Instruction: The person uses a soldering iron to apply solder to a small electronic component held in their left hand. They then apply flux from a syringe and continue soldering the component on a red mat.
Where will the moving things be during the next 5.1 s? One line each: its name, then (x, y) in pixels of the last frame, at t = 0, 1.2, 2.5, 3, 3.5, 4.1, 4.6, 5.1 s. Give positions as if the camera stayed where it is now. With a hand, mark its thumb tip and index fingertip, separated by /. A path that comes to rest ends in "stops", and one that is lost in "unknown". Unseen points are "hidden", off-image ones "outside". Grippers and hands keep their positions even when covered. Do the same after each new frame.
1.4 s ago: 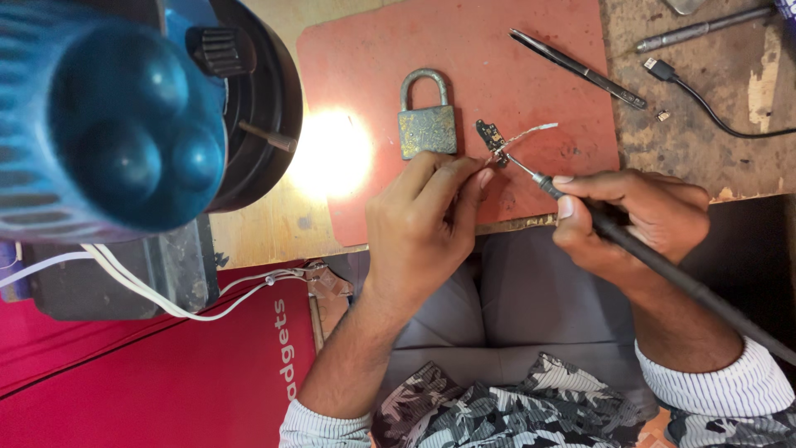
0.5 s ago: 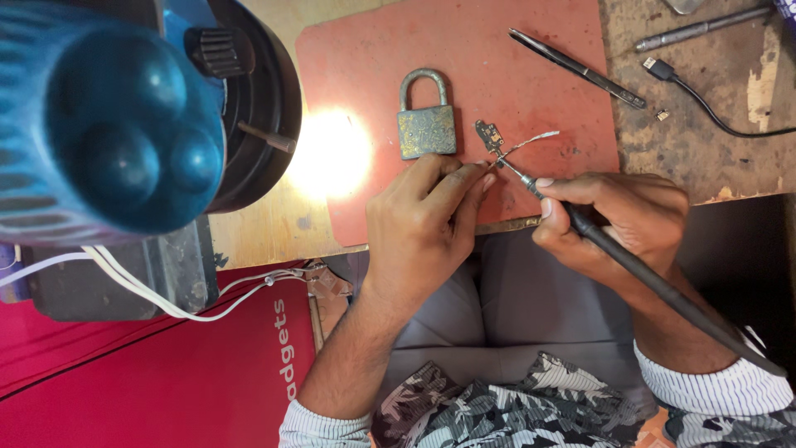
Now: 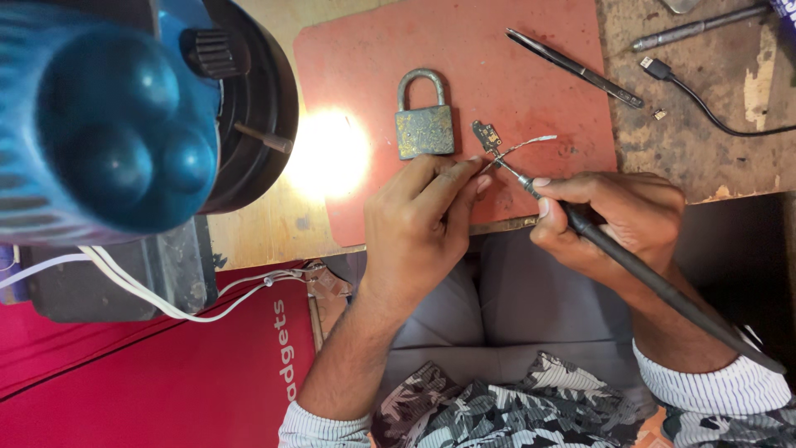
black soldering iron: (593, 233) (610, 226) (592, 232) (590, 229) (615, 223) (620, 223) (600, 232) (596, 231)
thin strip of solder wick: (515, 147) (518, 140) (518, 148) (515, 148) (517, 140) (506, 133) (519, 146) (524, 148)
left hand: (480, 178)/(478, 159) (483, 172)/(475, 164) (488, 178)/(480, 168) (483, 175)/(479, 169) (480, 172)/(472, 167) (469, 167)/(464, 161) (486, 172)/(479, 167) (491, 174)/(486, 163)
right hand: (540, 193)/(552, 183) (566, 188)/(572, 176) (544, 193)/(554, 183) (541, 193)/(550, 183) (571, 193)/(579, 177) (578, 184)/(587, 171) (559, 194)/(565, 178) (555, 195)/(565, 182)

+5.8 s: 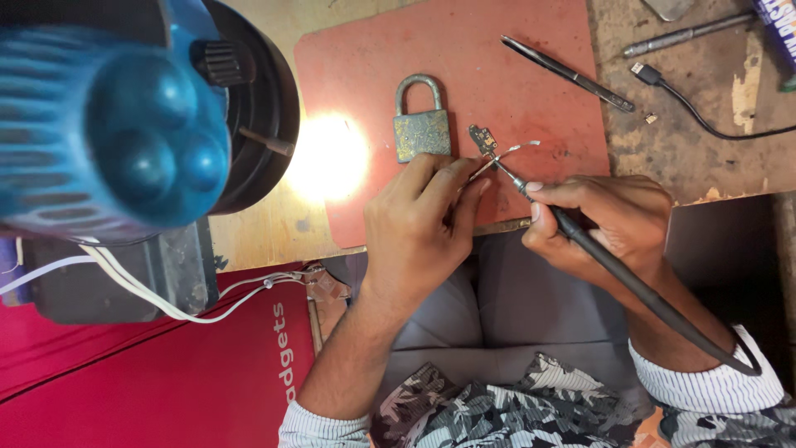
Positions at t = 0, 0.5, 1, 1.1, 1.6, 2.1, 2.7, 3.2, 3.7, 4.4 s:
black soldering iron: (577, 233) (588, 239) (626, 259) (626, 255) (620, 249) (628, 247) (598, 227) (598, 215) (614, 215) (675, 194)
thin strip of solder wick: (505, 153) (508, 159) (532, 166) (535, 165) (518, 166) (518, 166) (506, 147) (506, 139) (519, 125) hidden
left hand: (481, 180)/(474, 163) (479, 185)/(477, 170) (511, 197)/(508, 187) (517, 195)/(511, 185) (243, 175)/(231, 172) (230, 174)/(222, 165) (485, 171)/(476, 156) (483, 158)/(469, 147) (479, 157)/(465, 146) (292, 126)/(278, 124)
right hand: (536, 198)/(544, 188) (542, 204)/(550, 193) (575, 219)/(589, 208) (576, 217)/(590, 206) (571, 211)/(585, 202) (580, 209)/(597, 200) (556, 194)/(564, 181) (553, 186)/(561, 170) (570, 183)/(577, 164) (639, 157)/(634, 120)

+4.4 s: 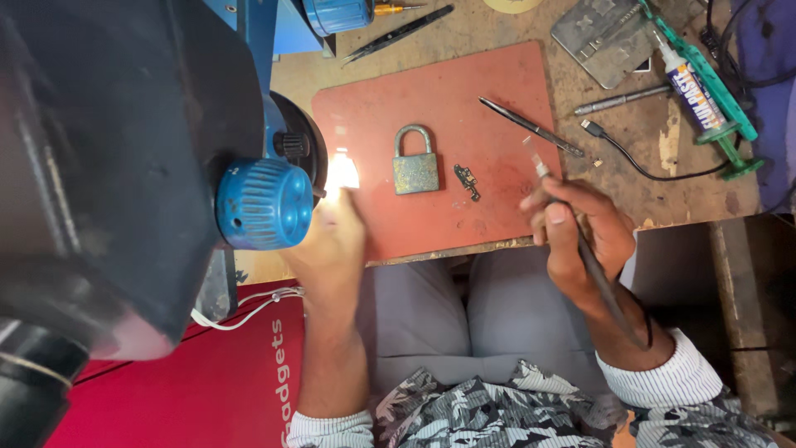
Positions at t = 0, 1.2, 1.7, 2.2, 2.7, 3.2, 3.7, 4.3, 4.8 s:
black soldering iron: (575, 230) (532, 222) (548, 248) (545, 251) (554, 255) (582, 251) (585, 250) (577, 252) (589, 271)
thin strip of solder wick: hidden hidden hidden hidden hidden hidden hidden (485, 253) (499, 265)
left hand: (338, 183)/(330, 182) (459, 208)/(459, 192) (458, 206)/(451, 187) (455, 204)/(449, 185) (456, 207)/(450, 188) (350, 192)/(350, 192) (303, 179)/(291, 181) (456, 267)/(442, 259) (495, 302)/(474, 261)
right hand: (554, 207)/(551, 185) (502, 199)/(501, 185) (523, 224)/(529, 201) (516, 225)/(522, 215) (525, 228)/(529, 216) (554, 221)/(556, 214) (561, 221)/(556, 214) (517, 262)/(541, 225) (524, 278)/(553, 254)

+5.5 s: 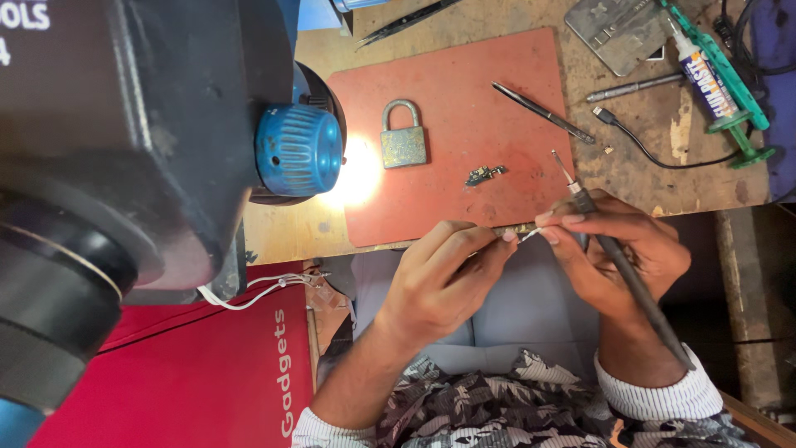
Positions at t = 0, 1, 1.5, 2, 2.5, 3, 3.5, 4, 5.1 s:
black soldering iron: (606, 240) (576, 217) stops
thin strip of solder wick: (526, 235) (499, 149) stops
left hand: (508, 250)/(505, 245) (486, 182)/(485, 171) (486, 186)/(487, 174) (487, 196)/(492, 167) (497, 177)/(495, 166) (496, 180)/(494, 164) (495, 181)/(493, 163) stops
right hand: (545, 231)/(573, 214) (544, 191)/(552, 179) (535, 193)/(545, 179) (542, 191)/(551, 181) (546, 188)/(555, 178) (536, 190)/(548, 180) stops

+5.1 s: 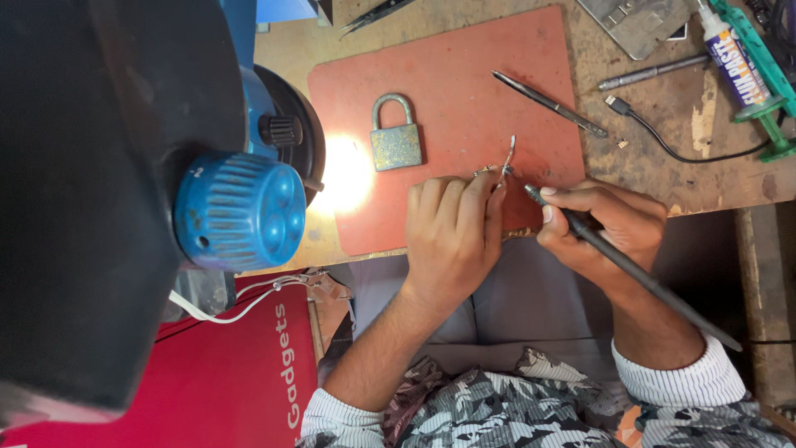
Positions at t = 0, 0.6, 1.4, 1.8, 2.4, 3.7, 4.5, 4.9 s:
black soldering iron: (585, 231) (588, 233) (589, 230) (579, 230) (581, 233) (618, 231) stops
small black circuit board: (493, 172) (493, 172) (493, 172) (493, 172) (493, 172) (493, 172) (497, 179) (499, 187)
thin strip of solder wick: (509, 159) (509, 161) (510, 158) (511, 157) (511, 160) (463, 136) (372, 108) (372, 108)
left hand: (496, 190)/(490, 176) (494, 191)/(466, 167) (491, 188)/(460, 155) (491, 186)/(462, 156) (495, 193)/(469, 166) (445, 176)/(433, 164) (482, 197)/(475, 179) (478, 201)/(475, 180)
right hand: (546, 201)/(555, 192) (547, 206)/(558, 193) (550, 203)/(561, 190) (542, 201)/(552, 190) (542, 206)/(553, 195) (585, 196)/(588, 196) (584, 195)/(588, 186) (587, 196)/(593, 189)

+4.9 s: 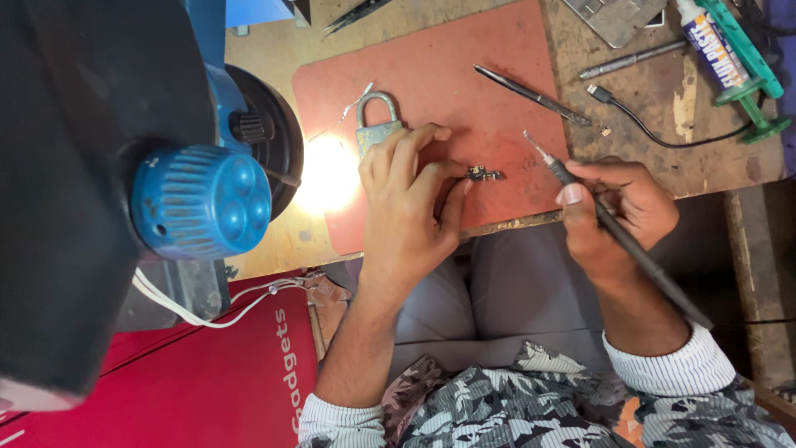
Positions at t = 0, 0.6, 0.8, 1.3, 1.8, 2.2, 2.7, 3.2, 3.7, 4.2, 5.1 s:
black soldering iron: (601, 214) (746, 171) (738, 159) (643, 174) (650, 177) (631, 175) (540, 192) (580, 192) (570, 212) (688, 251) outside
small black circuit board: (483, 174) (478, 174) (480, 175) (470, 176) (462, 175) (464, 176) (448, 175) (454, 170) (454, 169) (451, 170) (456, 161)
left hand: (463, 189)/(458, 168) (460, 189)/(456, 168) (464, 190)/(463, 162) (463, 189)/(455, 179) (451, 188)/(437, 183) (449, 189)/(437, 184) (431, 183)/(423, 180) (437, 183)/(436, 168) (437, 178)/(438, 165) (449, 180)/(444, 162) (443, 182)/(442, 164)
right hand: (572, 179)/(578, 172) (744, 141)/(744, 129) (731, 133)/(731, 116) (607, 141)/(607, 128) (611, 146)/(628, 132) (609, 137)/(622, 132) (510, 181)/(516, 171) (555, 171)/(547, 148) (547, 183)/(539, 163) (667, 197)/(685, 185) outside

